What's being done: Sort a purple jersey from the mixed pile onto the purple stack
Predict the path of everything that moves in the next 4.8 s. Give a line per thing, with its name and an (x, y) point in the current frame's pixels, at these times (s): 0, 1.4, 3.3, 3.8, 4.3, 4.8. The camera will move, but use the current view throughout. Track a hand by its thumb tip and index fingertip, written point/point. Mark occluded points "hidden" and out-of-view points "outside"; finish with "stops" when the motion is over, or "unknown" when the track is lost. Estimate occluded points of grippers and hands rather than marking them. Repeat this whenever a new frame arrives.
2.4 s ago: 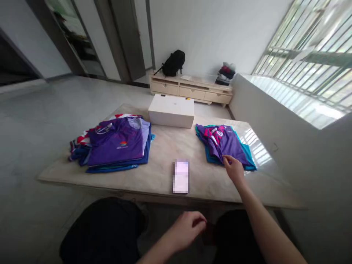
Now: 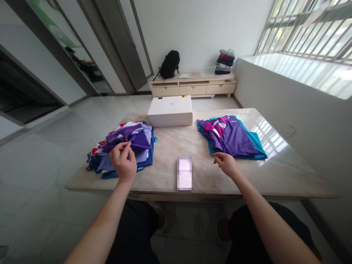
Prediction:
purple jersey with pink pattern: (130, 137) (136, 148) (197, 219) (201, 218) (202, 217) (203, 220)
left hand: (129, 149)/(130, 142) (154, 153)/(153, 157) (209, 250)/(214, 241) (217, 234)/(218, 218) (212, 226)/(216, 216) (211, 224)/(217, 214)

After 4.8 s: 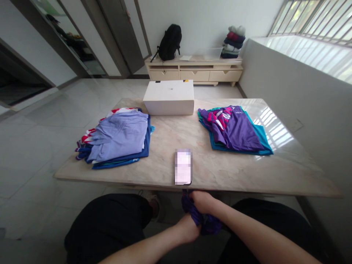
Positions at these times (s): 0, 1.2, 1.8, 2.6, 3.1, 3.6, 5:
purple jersey with pink pattern: (201, 218) (193, 225) (176, 249) (180, 245) (172, 239) (178, 229) (186, 223)
left hand: (208, 219)/(215, 209) (206, 242)/(211, 224) outside/(159, 245) outside/(172, 253) (132, 248)/(153, 231) (139, 244)/(159, 230) (148, 232)/(161, 231)
right hand: (188, 204)/(189, 203) (184, 208)/(181, 211) (189, 222)/(186, 209) (204, 221)/(201, 218) (204, 212)/(208, 211) (206, 201)/(209, 203) (224, 190)/(207, 181)

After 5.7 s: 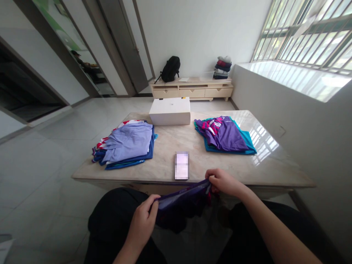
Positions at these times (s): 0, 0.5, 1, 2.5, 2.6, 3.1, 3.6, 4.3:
purple jersey with pink pattern: (183, 205) (178, 210) (180, 207) (184, 206) (184, 206) (183, 208) (185, 211) (185, 214)
left hand: (158, 200)/(162, 199) (154, 203)/(159, 204) (160, 207)/(161, 202) (184, 198)/(182, 207) (184, 198)/(182, 206) (180, 195)/(183, 198) (183, 200)/(186, 191) (183, 201)/(187, 201)
right hand: (211, 180)/(207, 183) (210, 193)/(202, 190) (210, 187)/(207, 186) (181, 202)/(180, 202) (181, 200)/(181, 201) (184, 194)/(183, 194) (186, 193)/(182, 194) (190, 208)/(187, 202)

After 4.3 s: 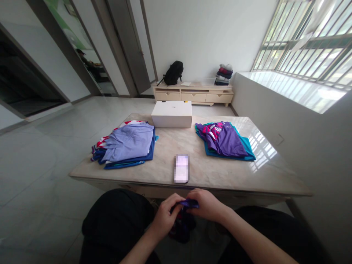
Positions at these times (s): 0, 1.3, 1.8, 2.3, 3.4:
purple jersey with pink pattern: (184, 218) (180, 236) outside (195, 234) (229, 177)
left hand: (183, 204)/(186, 205) (166, 226)/(166, 208) unknown
right hand: (189, 212)/(186, 206) (203, 217)/(196, 212) outside/(197, 257) (220, 212)/(210, 204) (267, 168)/(257, 160)

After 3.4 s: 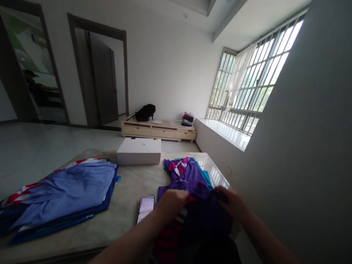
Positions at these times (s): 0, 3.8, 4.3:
purple jersey with pink pattern: (193, 214) (186, 177) (186, 177)
right hand: (217, 198)/(211, 192) (188, 205)/(188, 200) (187, 201)/(188, 199)

